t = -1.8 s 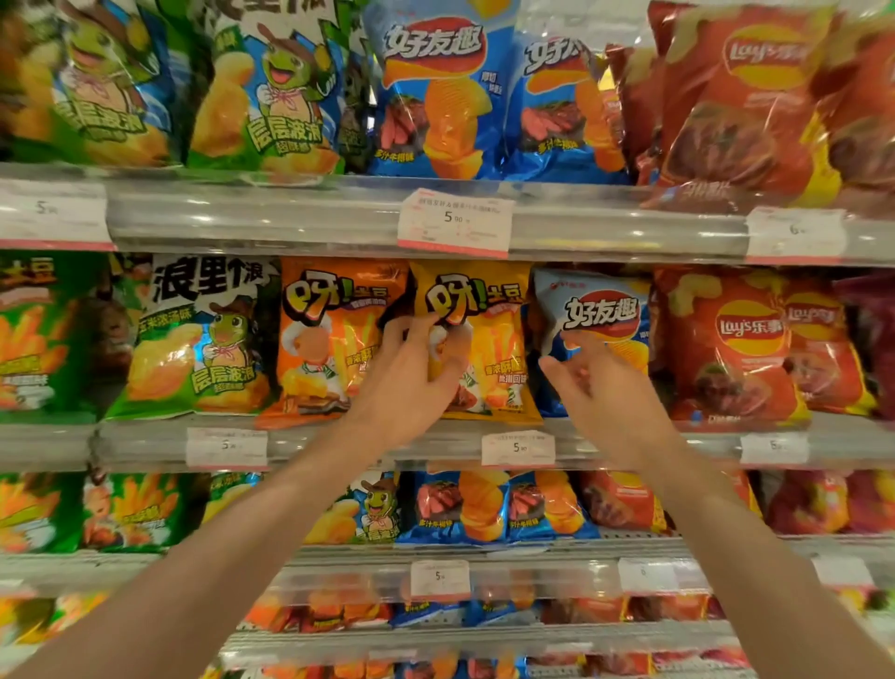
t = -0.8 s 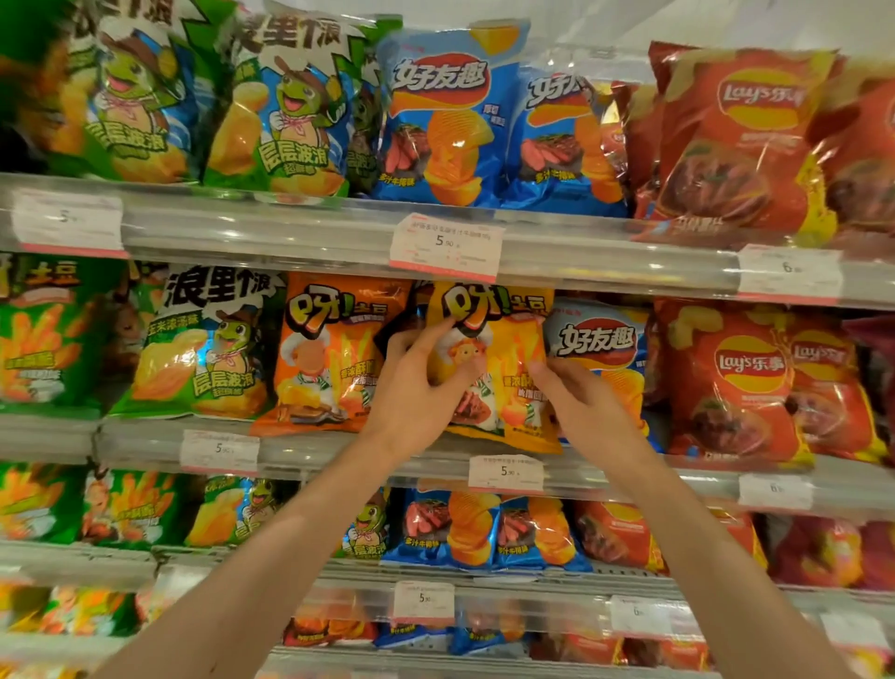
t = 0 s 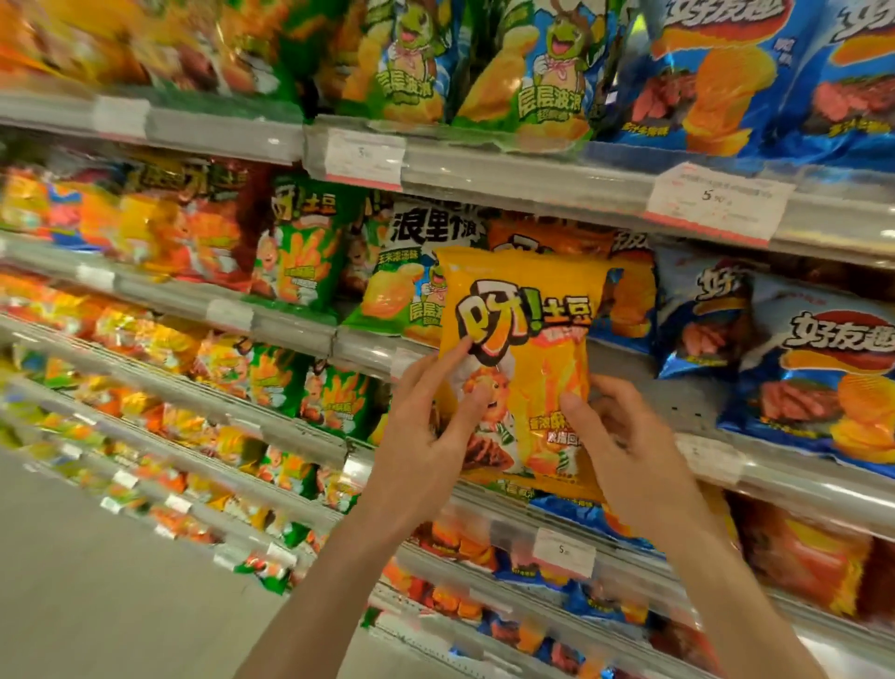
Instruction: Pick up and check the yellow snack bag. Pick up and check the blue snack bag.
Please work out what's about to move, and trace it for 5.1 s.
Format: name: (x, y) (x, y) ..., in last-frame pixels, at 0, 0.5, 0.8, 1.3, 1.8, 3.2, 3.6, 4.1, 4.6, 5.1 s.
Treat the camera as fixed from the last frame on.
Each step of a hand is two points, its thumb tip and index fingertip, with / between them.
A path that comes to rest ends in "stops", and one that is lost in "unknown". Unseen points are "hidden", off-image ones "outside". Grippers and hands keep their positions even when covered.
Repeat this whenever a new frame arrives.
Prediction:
yellow snack bag: (520, 367) (148, 360) (26, 336) outside (1, 221) outside outside (40, 193) (99, 204) (96, 200)
blue snack bag: (81, 207) (81, 207) (81, 207) (81, 207) (81, 207) (46, 188) (48, 186) (87, 223) (92, 238) (54, 252)
left hand: (487, 387)/(475, 333) (83, 378)/(77, 331) outside outside outside outside outside outside/(7, 157) (55, 196)/(69, 181) outside/(22, 214)
right hand: (570, 396)/(569, 378) (184, 382)/(218, 360) (59, 349)/(111, 333) outside/(22, 260) (1, 237)/(38, 237) (41, 172)/(53, 185) (21, 153)/(75, 178) (42, 193)/(115, 201) (43, 208)/(128, 223) (27, 239)/(63, 241)

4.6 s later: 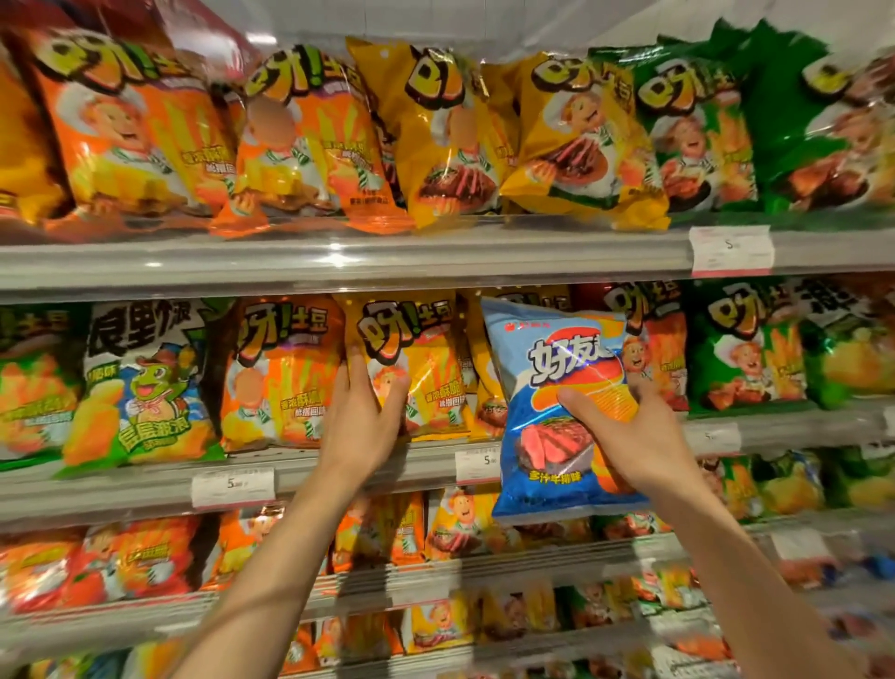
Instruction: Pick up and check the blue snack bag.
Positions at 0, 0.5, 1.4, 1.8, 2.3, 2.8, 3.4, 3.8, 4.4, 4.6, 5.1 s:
blue snack bag: (564, 409) (515, 450) outside outside outside outside outside outside outside outside outside
left hand: (404, 371)/(356, 344) (462, 463)/(431, 412) (859, 587)/(828, 531) outside outside outside outside outside outside outside outside
right hand: (562, 390)/(606, 375) (518, 444)/(541, 428) outside outside outside outside outside outside outside outside outside

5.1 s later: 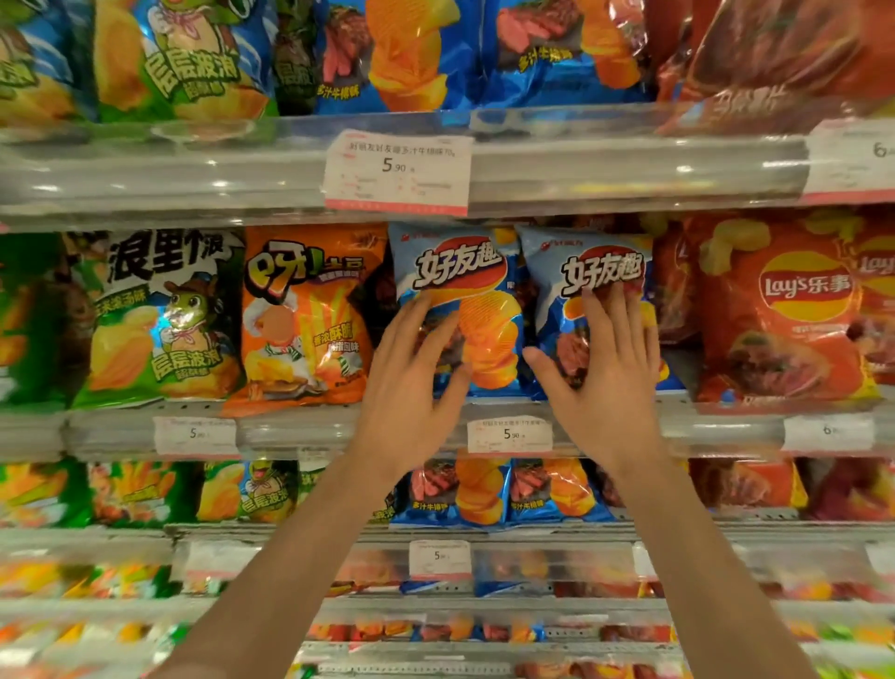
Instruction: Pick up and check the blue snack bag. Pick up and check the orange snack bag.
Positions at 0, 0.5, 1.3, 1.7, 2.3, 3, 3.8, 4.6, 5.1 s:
blue snack bag: (459, 308) (438, 311) (438, 311) (438, 311) (438, 311) (438, 311) hidden hidden hidden
orange snack bag: (308, 315) (308, 315) (308, 315) (307, 312) (287, 317) (108, 443) outside outside outside
left hand: (463, 362)/(451, 312) (319, 499)/(324, 445) (184, 400)/(185, 347) (256, 356)/(251, 312) (234, 318)/(222, 286) (29, 507)/(17, 453) outside outside outside
right hand: (534, 348)/(588, 296) (419, 524)/(479, 465) (323, 405)/(384, 358) (327, 340)/(373, 327) (322, 333)/(316, 334) (136, 512)/(165, 477) outside outside outside

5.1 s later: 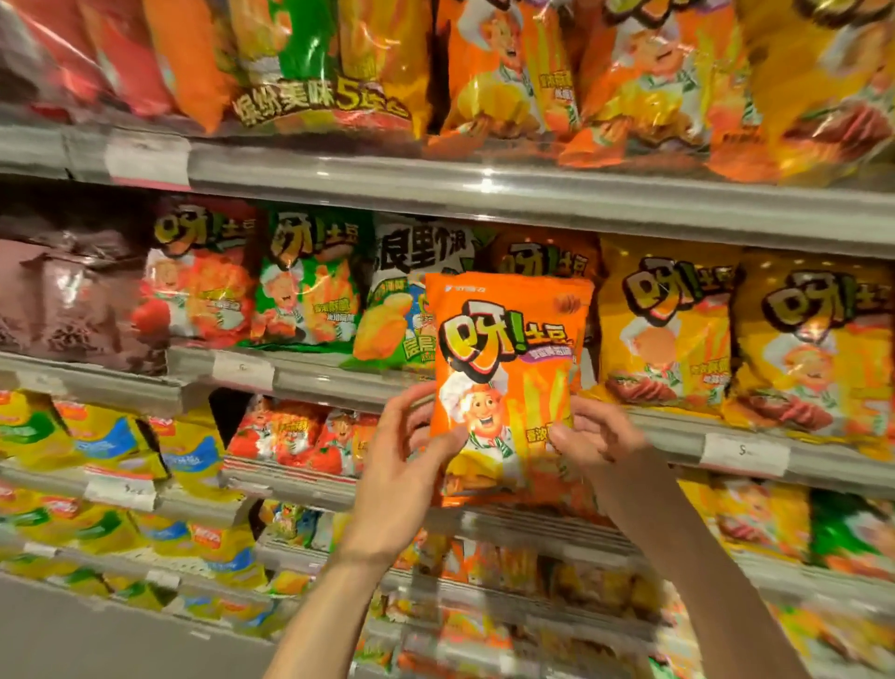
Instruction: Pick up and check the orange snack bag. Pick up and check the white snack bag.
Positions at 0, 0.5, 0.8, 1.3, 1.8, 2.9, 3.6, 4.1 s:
orange snack bag: (506, 388) (510, 346) (523, 342) (547, 335) (464, 305) (425, 302) (425, 302) hidden
white and green snack bag: (413, 291) (413, 291) (419, 300) (429, 297) (288, 301) (319, 388) (650, 531) outside
left hand: (461, 440)/(444, 397) (394, 319)/(369, 300) (408, 310)/(363, 298) (416, 290)/(371, 274) (272, 309)/(223, 295) (274, 412)/(265, 384) (603, 548)/(597, 516) outside
right hand: (548, 432)/(554, 403) (548, 364)/(560, 339) (566, 354)/(578, 331) (596, 344)/(612, 325) (497, 297)/(527, 286) (324, 421)/(366, 388) (683, 585)/(696, 549) outside

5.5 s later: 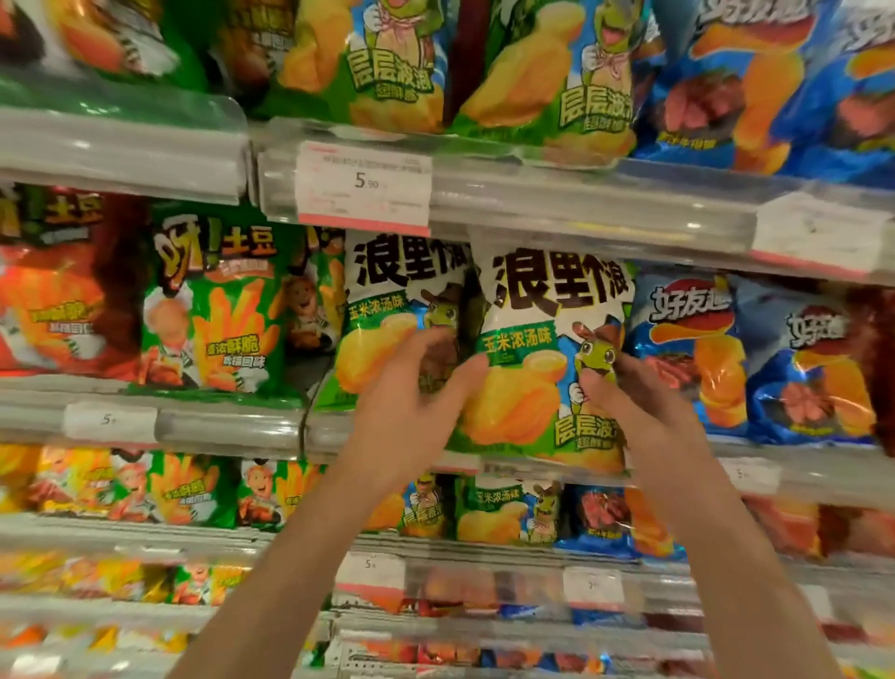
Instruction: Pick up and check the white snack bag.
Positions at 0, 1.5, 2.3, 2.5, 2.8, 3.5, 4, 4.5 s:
white and green snack bag: (548, 353) (552, 338) (558, 341) (550, 340) (557, 339) (551, 338) stops
left hand: (481, 358)/(463, 335) (549, 317)/(517, 271) (578, 330)/(549, 275) (591, 349)/(555, 292) (563, 343)/(546, 295) (559, 356)/(541, 304) (516, 409)/(503, 360) (310, 543)/(301, 474)
right hand: (585, 375)/(584, 352) (646, 335)/(678, 303) (662, 342)/(688, 309) (650, 362)/(688, 320) (654, 354)/(664, 313) (597, 374)/(587, 330) (580, 420)/(610, 364) (436, 567)/(470, 492)

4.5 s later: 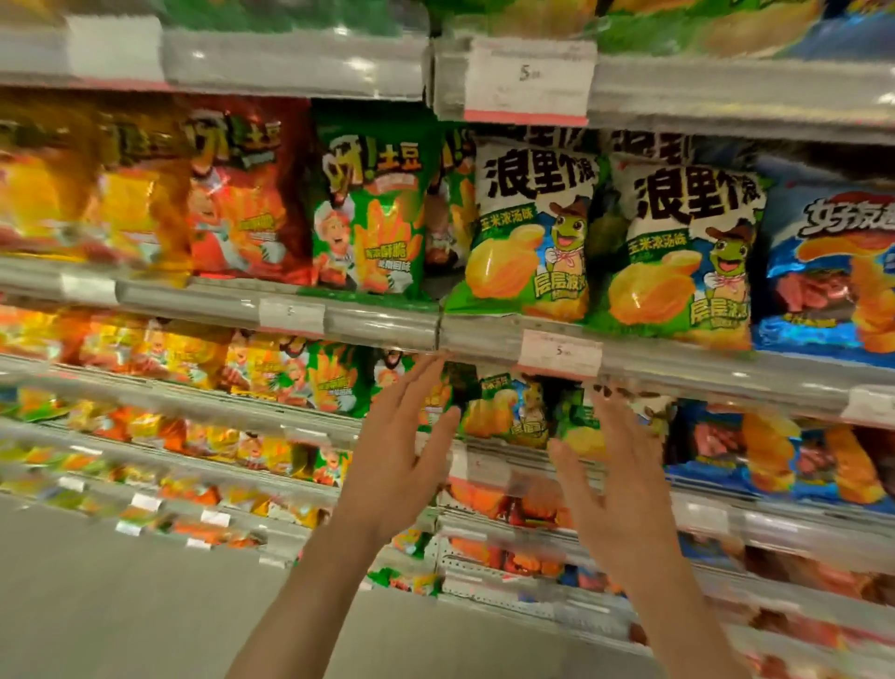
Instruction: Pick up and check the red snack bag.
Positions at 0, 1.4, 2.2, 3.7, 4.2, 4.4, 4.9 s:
red snack bag: (249, 193) (249, 193) (248, 201) outside outside outside outside
left hand: (456, 408)/(446, 356) (180, 203)/(181, 153) (198, 155)/(199, 109) outside outside outside outside
right hand: (562, 442)/(591, 389) (238, 230)/(275, 188) (236, 188)/(271, 131) outside/(11, 248) outside outside outside

